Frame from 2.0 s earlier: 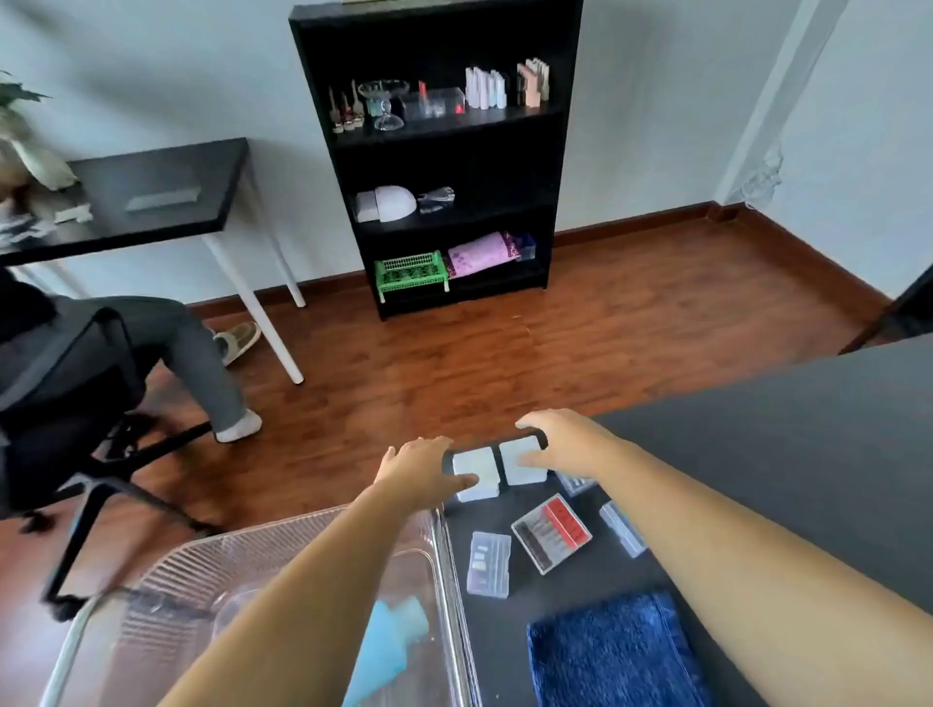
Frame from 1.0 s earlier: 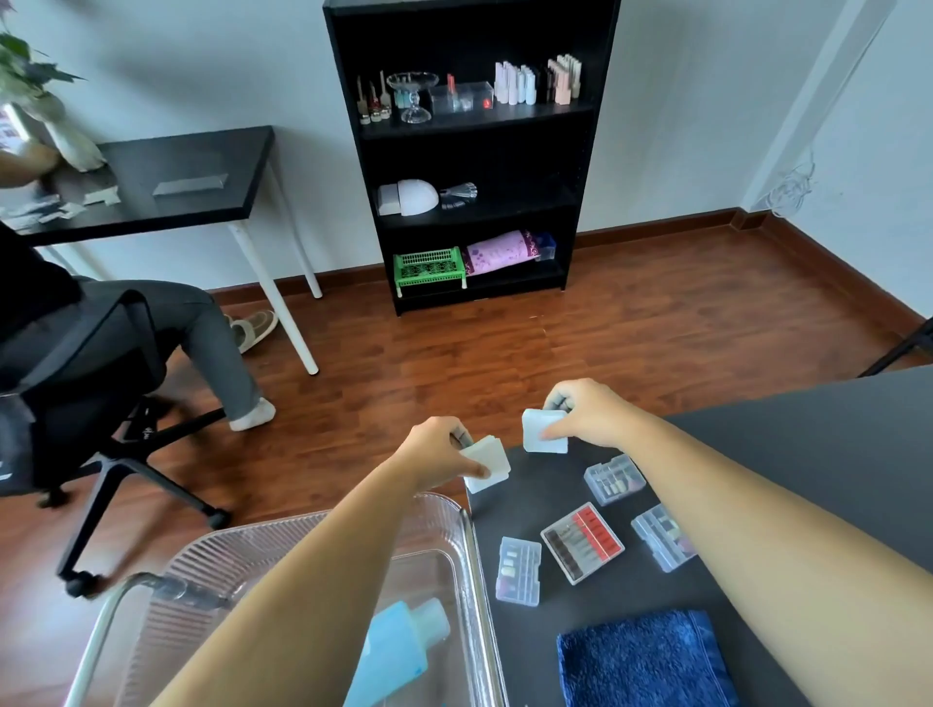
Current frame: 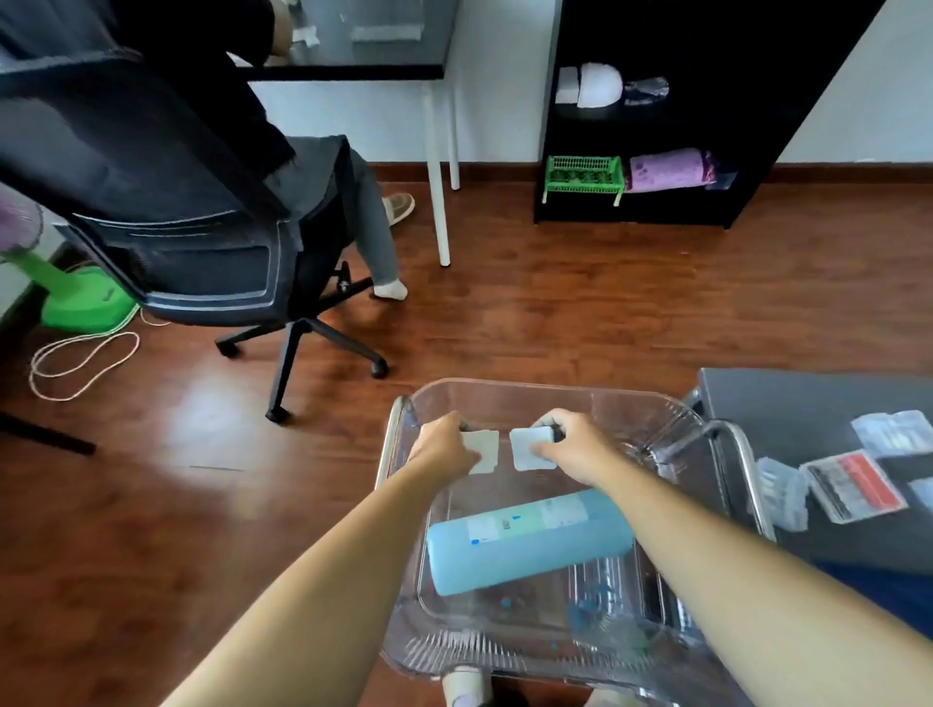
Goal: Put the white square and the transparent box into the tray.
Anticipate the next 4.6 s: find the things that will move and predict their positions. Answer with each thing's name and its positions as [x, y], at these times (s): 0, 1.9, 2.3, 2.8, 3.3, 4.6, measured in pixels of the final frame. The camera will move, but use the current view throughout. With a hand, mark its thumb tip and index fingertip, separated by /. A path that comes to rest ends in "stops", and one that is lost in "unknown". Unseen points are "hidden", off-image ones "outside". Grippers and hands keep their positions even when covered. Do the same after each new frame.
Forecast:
white square pad: [480, 450] [458, 443] stops
white square pad: [532, 448] [487, 446] stops
small transparent box: [783, 493] [783, 493] [783, 493] [783, 493] [783, 493] [566, 402]
clear box with red label: [853, 485] [853, 485] [853, 485] [853, 485] [853, 485] [641, 401]
left hand: [474, 452]/[468, 432] [452, 461]/[462, 434] [443, 462]/[460, 434] [615, 384]/[620, 348] [816, 529]/[787, 445] [577, 427]/[574, 381]
right hand: [536, 450]/[533, 437] [486, 440]/[492, 446] [510, 447]/[506, 427] [690, 375]/[698, 348] [927, 515]/[895, 469] [655, 442]/[650, 389]

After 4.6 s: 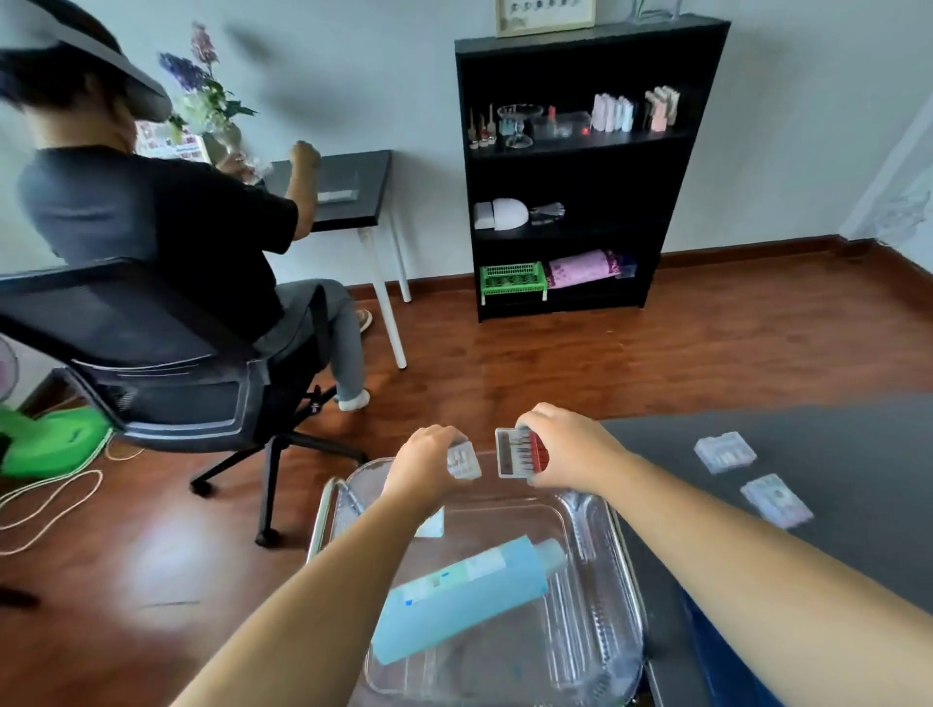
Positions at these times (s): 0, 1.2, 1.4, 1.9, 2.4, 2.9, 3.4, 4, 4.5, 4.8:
small transparent box: [462, 461] [468, 518] [468, 516] [469, 513] [459, 513] stops
clear box with red label: [520, 452] [494, 517] [494, 516] [493, 516] [500, 523] stops
small transparent box: [725, 452] [725, 452] [725, 452] [725, 452] [725, 452] [725, 452] [738, 453] [698, 425] [477, 428] [456, 485]
small transparent box: [776, 500] [776, 500] [776, 500] [776, 500] [776, 500] [776, 500] [771, 502] [741, 457] [531, 436] [508, 488]
left hand: [472, 479]/[467, 443] [458, 523]/[470, 499] [459, 520]/[470, 492] [457, 515]/[466, 495] [449, 479]/[449, 467] [620, 432]/[625, 406] [737, 476]/[727, 431] [687, 436]/[688, 405] [476, 444]/[474, 412] [451, 502]/[451, 464]
right hand: [528, 481]/[520, 440] [503, 535]/[495, 500] [500, 537]/[494, 496] [504, 530]/[498, 504] [515, 462]/[510, 446] [713, 441]/[713, 428] [777, 511]/[794, 488] [745, 466]/[748, 445] [528, 451]/[529, 424] [515, 499]/[509, 480]

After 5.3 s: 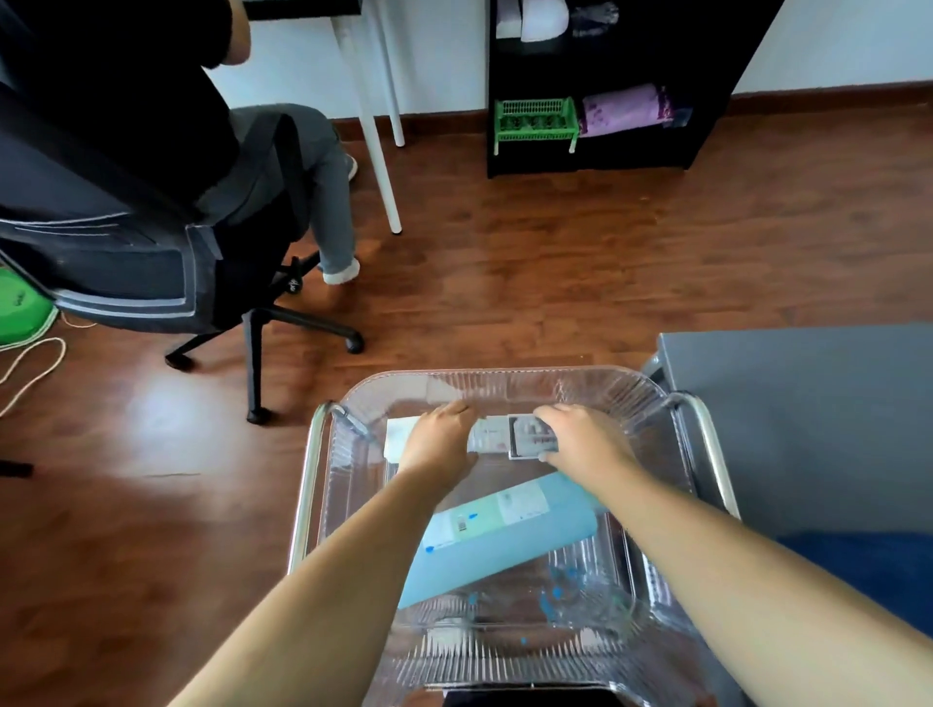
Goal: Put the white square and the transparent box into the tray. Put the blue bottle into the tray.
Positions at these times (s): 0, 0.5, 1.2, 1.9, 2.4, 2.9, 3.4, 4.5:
light blue bottle: [500, 535] [500, 535] [500, 535] [500, 535] [500, 535] [506, 528] [505, 531] [454, 614]
left hand: [476, 448]/[479, 409] [488, 443]/[480, 397] [481, 439]/[469, 395] [464, 415]/[451, 377] [497, 492]/[494, 433] [533, 560]/[516, 474] [526, 561]/[506, 475] [485, 647]/[414, 561]
right hand: [537, 453]/[537, 424] [541, 443]/[543, 410] [536, 443]/[542, 408] [560, 403]/[564, 371] [588, 472]/[593, 432] [594, 481]/[610, 482] [583, 463]/[581, 467] [442, 632]/[403, 504]

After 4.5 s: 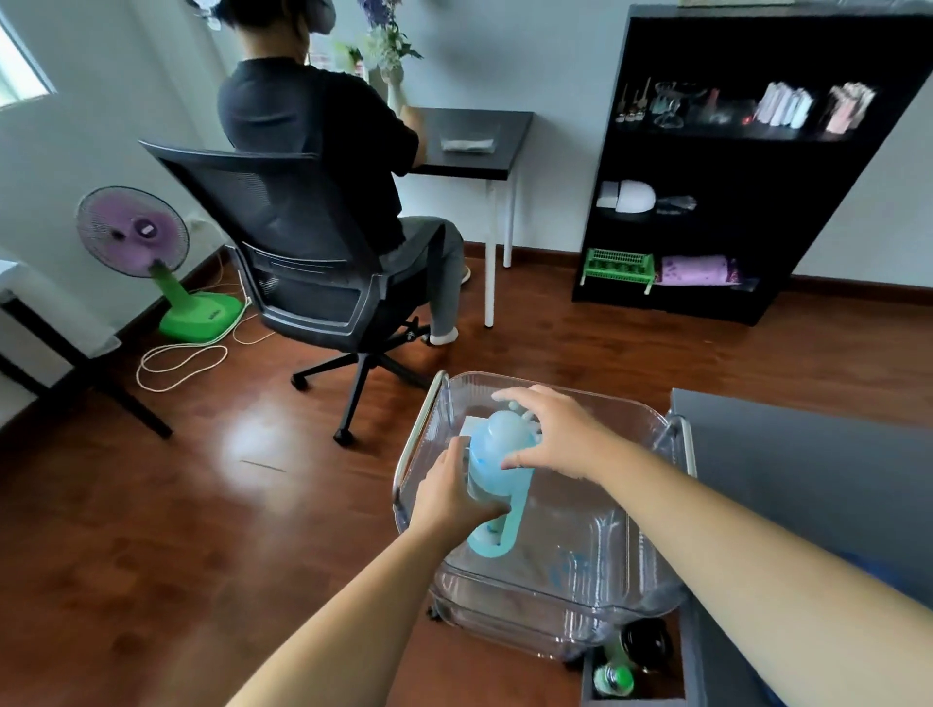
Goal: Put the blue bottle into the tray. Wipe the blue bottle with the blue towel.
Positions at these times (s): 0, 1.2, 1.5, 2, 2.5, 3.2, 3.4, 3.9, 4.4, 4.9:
dark blue towel: [870, 568] [870, 568] [870, 568] [824, 647] [841, 614] [583, 492] [544, 496] [526, 489] [527, 493] [532, 480]
left hand: [514, 507]/[482, 451] [593, 447]/[603, 348] [777, 544]/[808, 458] [793, 608]/[785, 538] [791, 558]/[790, 550] [547, 456]/[533, 445] [499, 478]/[487, 465] [496, 472]/[488, 423] [514, 455]/[516, 413] [518, 450]/[515, 410]
right hand: [496, 465]/[490, 398] [667, 473]/[695, 428] [839, 567]/[872, 527] [847, 616]/[855, 544] [883, 603]/[915, 588] [639, 481]/[629, 470] [594, 482]/[589, 462] [548, 455]/[539, 451] [543, 453]/[541, 442] [534, 446]/[522, 409]

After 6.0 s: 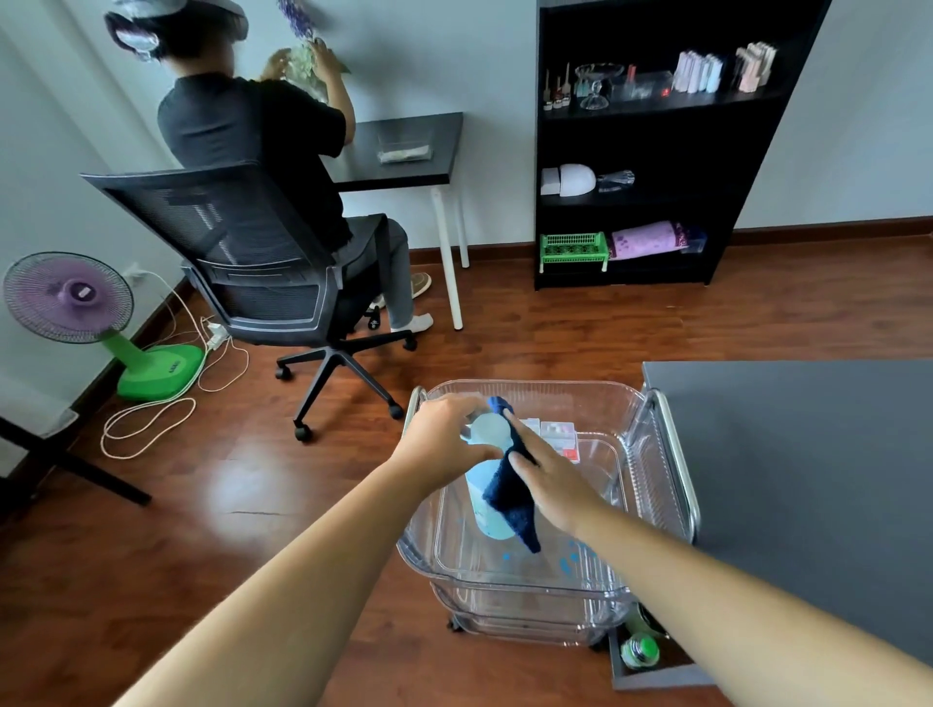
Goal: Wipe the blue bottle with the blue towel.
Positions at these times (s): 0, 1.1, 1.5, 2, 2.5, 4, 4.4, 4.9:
dark blue towel: [512, 481] [527, 490] [543, 490] [528, 488] [524, 490] [533, 489] [542, 489] [556, 493]
left hand: [502, 449]/[490, 410] [530, 458]/[500, 424] [518, 461]/[516, 417] [518, 463]/[503, 426] [523, 452]/[498, 423] [530, 452]/[505, 419] [508, 460]/[509, 415] [516, 460]/[512, 413]
right hand: [512, 453]/[498, 410] [528, 456]/[517, 413] [524, 450]/[512, 410] [518, 462]/[508, 417] [528, 460]/[519, 414] [521, 463]/[518, 418] [521, 484]/[521, 420] [534, 439]/[514, 413]

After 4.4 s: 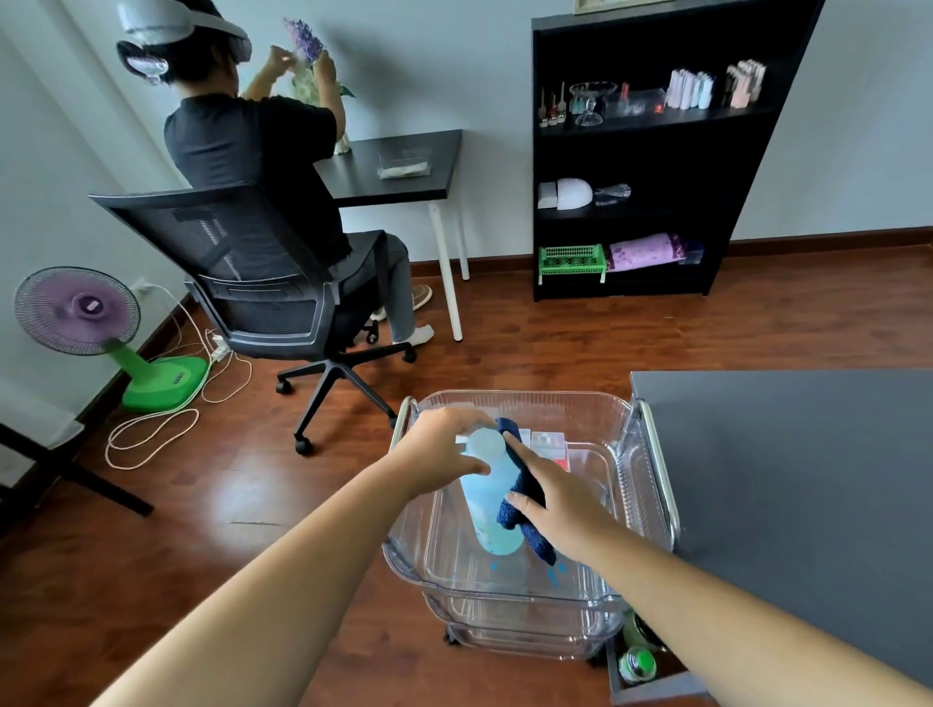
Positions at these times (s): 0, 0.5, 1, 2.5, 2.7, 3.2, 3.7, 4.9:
light blue bottle: [490, 494] [493, 493] [483, 491] [491, 491] [493, 487] [496, 494] [493, 496] [493, 425]
dark blue towel: [525, 496] [539, 500] [516, 499] [513, 489] [515, 483] [528, 498] [523, 503] [512, 458]
left hand: [491, 467]/[493, 423] [498, 468]/[496, 422] [490, 461]/[484, 426] [509, 453]/[478, 432] [504, 456]/[487, 423] [502, 465]/[499, 420] [506, 465]/[494, 423] [493, 409]/[502, 384]
right hand: [505, 492]/[505, 428] [517, 447]/[499, 421] [524, 462]/[506, 442] [524, 473]/[517, 435] [522, 455]/[497, 430] [523, 460]/[508, 425] [506, 504]/[522, 468] [512, 411]/[536, 378]

